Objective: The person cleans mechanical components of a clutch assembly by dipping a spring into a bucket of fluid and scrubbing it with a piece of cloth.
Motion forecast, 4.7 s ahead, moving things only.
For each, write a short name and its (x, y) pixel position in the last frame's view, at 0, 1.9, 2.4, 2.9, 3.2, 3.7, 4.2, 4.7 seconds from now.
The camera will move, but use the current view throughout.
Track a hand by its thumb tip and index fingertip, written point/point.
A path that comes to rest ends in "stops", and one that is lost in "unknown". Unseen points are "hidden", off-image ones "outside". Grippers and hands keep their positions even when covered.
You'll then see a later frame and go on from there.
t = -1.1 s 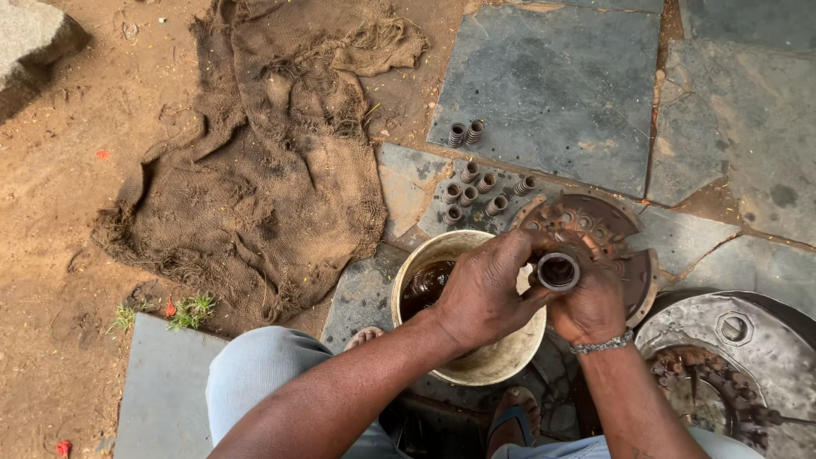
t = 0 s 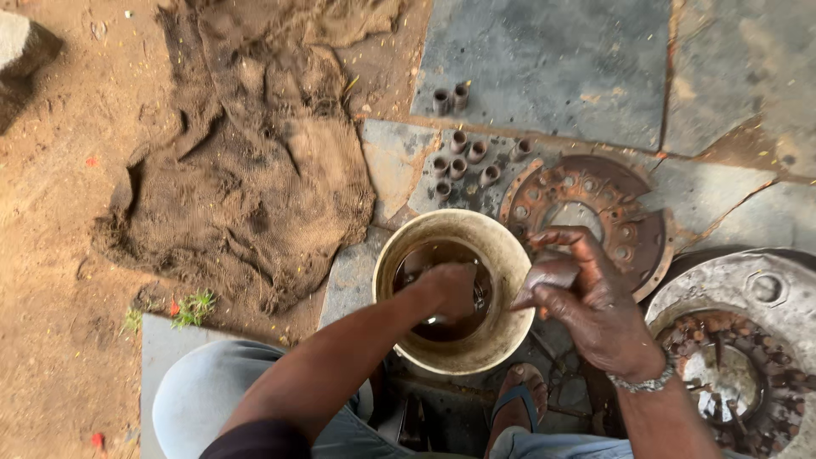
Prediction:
metal coil spring: (479, 296) hidden hidden hidden hidden (512, 225) (508, 216) (465, 253)
small reddish-brown abrasive cloth: (547, 279) hidden hidden hidden hidden (560, 218) (574, 211) (533, 248)

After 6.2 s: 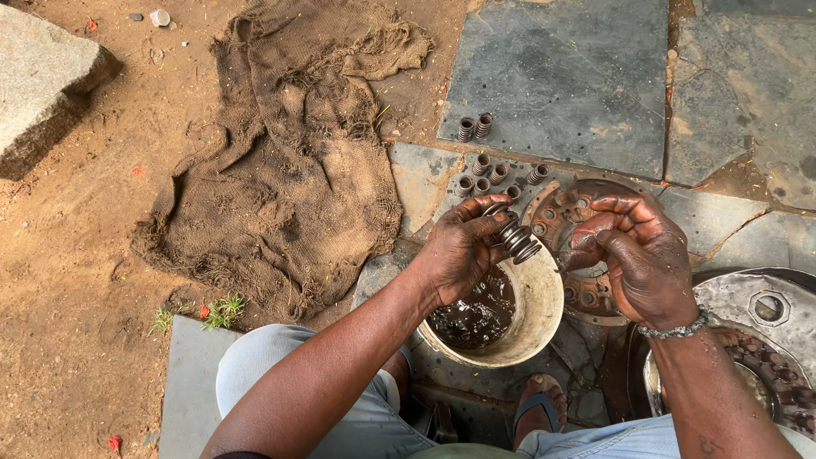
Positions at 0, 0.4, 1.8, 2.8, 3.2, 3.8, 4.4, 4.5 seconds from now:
metal coil spring: (515, 238) (509, 226) (451, 161) (512, 124) stops
small reddish-brown abrasive cloth: (584, 251) (586, 235) (549, 301) hidden hidden hidden (612, 294) (610, 293)
left hand: (500, 217)/(511, 201) (528, 248)/(519, 203) (464, 172)/(455, 144) (509, 121)/(523, 105) (496, 284)/(502, 274) (489, 312)/(478, 308) (513, 279)/(519, 261) (513, 282)/(520, 263)
right hand: (600, 233)/(598, 206) (596, 225)/(594, 203) (550, 323)/(533, 296) unknown

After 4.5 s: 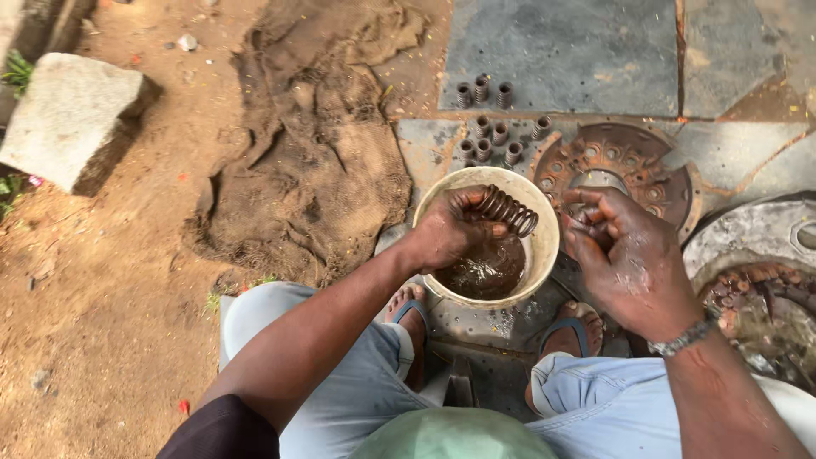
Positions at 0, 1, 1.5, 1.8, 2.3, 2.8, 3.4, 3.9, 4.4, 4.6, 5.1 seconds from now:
metal coil spring: (506, 210) (495, 204) (496, 181) (491, 192) (494, 192) (493, 193) (491, 195) (487, 196) (463, 194) (476, 190) (472, 196)
small reddish-brown abrasive cloth: (581, 226) (542, 199) (549, 185) (545, 198) (532, 215) (539, 222) (544, 199) hidden hidden hidden hidden
left hand: (505, 233)/(511, 217) (494, 158)/(499, 169) (484, 157)/(515, 146) (491, 160)/(518, 159) (525, 195)/(527, 188) (524, 202)/(526, 195) (477, 143)/(518, 168) (476, 146)/(509, 180) (428, 130)/(485, 167) (441, 127)/(496, 161) (435, 125)/(501, 168)
right hand: (569, 234)/(568, 198) (553, 190)/(559, 182) (561, 181)/(571, 167) (557, 200)/(562, 184) (551, 209)/(547, 209) (552, 211)/(543, 216) (543, 208)/(548, 189) (498, 184)/(497, 174) (480, 187)/(478, 176) (490, 175)/(485, 167) (481, 161)/(474, 152)

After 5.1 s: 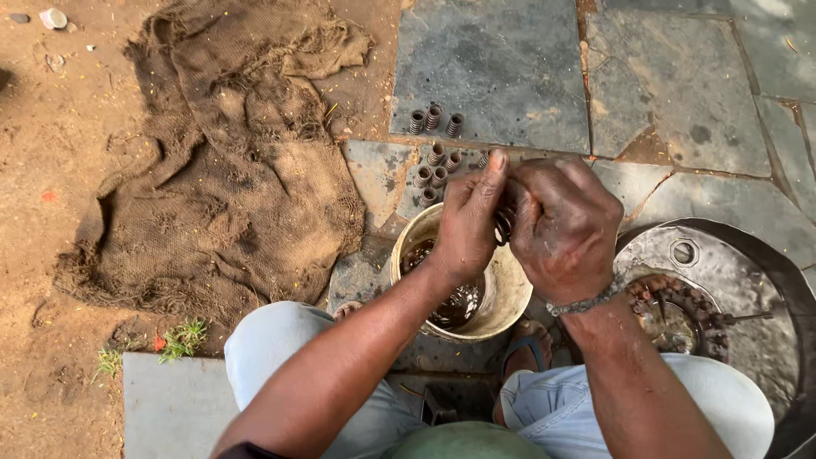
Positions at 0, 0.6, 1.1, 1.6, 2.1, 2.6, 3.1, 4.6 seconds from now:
metal coil spring: (504, 222) (497, 206) (487, 213) (490, 216) (486, 203) (495, 184) (505, 203) (487, 213)
small reddish-brown abrasive cloth: hidden (535, 215) (531, 214) (527, 213) (522, 212) (539, 189) (524, 178) hidden
left hand: (476, 152)/(523, 195) (424, 139)/(514, 163) (446, 149)/(512, 176) (452, 164)/(502, 179) (431, 141)/(503, 159) (441, 128)/(516, 139) (500, 161)/(530, 159) (456, 169)/(500, 180)
right hand: (536, 190)/(529, 182) (543, 219)/(547, 212) (522, 188)/(531, 192) (521, 187)/(521, 188) (532, 212)/(540, 211) (540, 193)/(553, 192) (537, 181)/(545, 177) (523, 197)/(524, 195)

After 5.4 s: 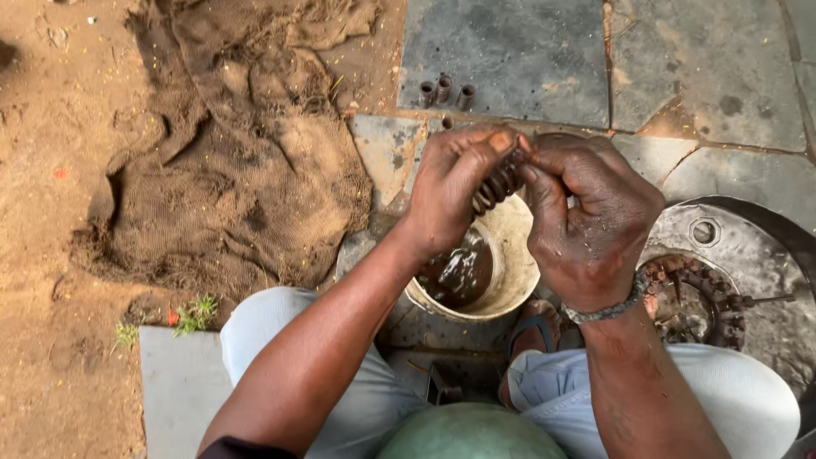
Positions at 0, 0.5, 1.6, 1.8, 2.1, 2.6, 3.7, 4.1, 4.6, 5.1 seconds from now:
metal coil spring: (498, 182) (487, 172) (502, 200) (485, 177) (491, 179) (497, 203) (497, 202) (499, 190) (490, 208) (497, 205)
left hand: (497, 137)/(527, 157) (461, 135)/(512, 151) (488, 137)/(524, 173) (455, 119)/(519, 144) (458, 116)/(527, 137) (487, 122)/(529, 143) (458, 129)/(527, 166) (436, 127)/(516, 149) (444, 140)/(517, 163) (447, 146)/(518, 160)
right hand: (537, 171)/(535, 167) (536, 176)/(541, 176) (531, 158)/(532, 157) (518, 206)/(525, 202) (532, 178)/(534, 176) (518, 145)/(517, 144) (536, 178)/(541, 180) (527, 205)/(543, 209) (525, 186)/(531, 191) (543, 191)/(553, 183)

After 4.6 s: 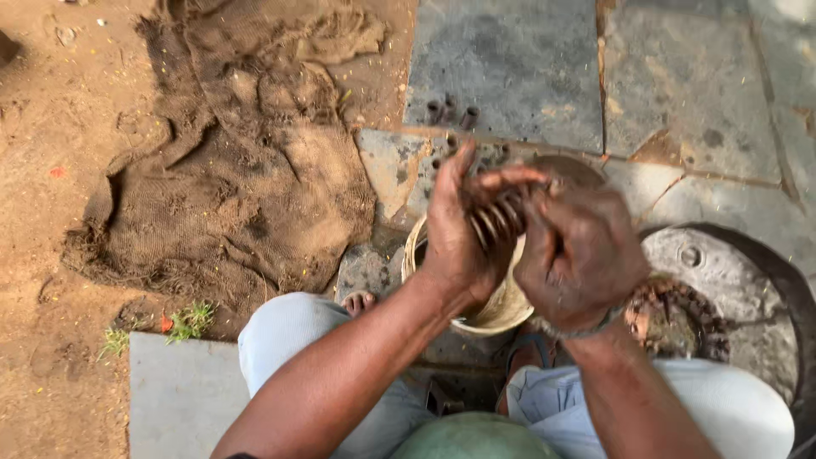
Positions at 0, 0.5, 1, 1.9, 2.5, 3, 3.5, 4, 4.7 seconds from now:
metal coil spring: (500, 219) (507, 216) (493, 213) (494, 210) (500, 248) (507, 212) (511, 225) (513, 220) (517, 239)
small reddish-brown abrasive cloth: hidden (548, 196) (530, 195) (546, 227) (547, 211) (548, 198) (546, 209) (551, 222) (558, 240)
left hand: (458, 152)/(528, 176) (461, 157)/(528, 174) (475, 162)/(527, 180) (445, 153)/(500, 168) (456, 187)/(511, 210) (457, 152)/(529, 174) (480, 168)/(533, 190) (496, 173)/(535, 199) (471, 180)/(539, 208)
right hand: (539, 199)/(545, 203) (553, 204)/(564, 197) (538, 210)/(547, 199) (552, 221)/(563, 217) (534, 231)/(541, 232) (549, 205)/(559, 199) (550, 213)/(557, 208) (554, 207)/(560, 206) (560, 244)/(572, 242)

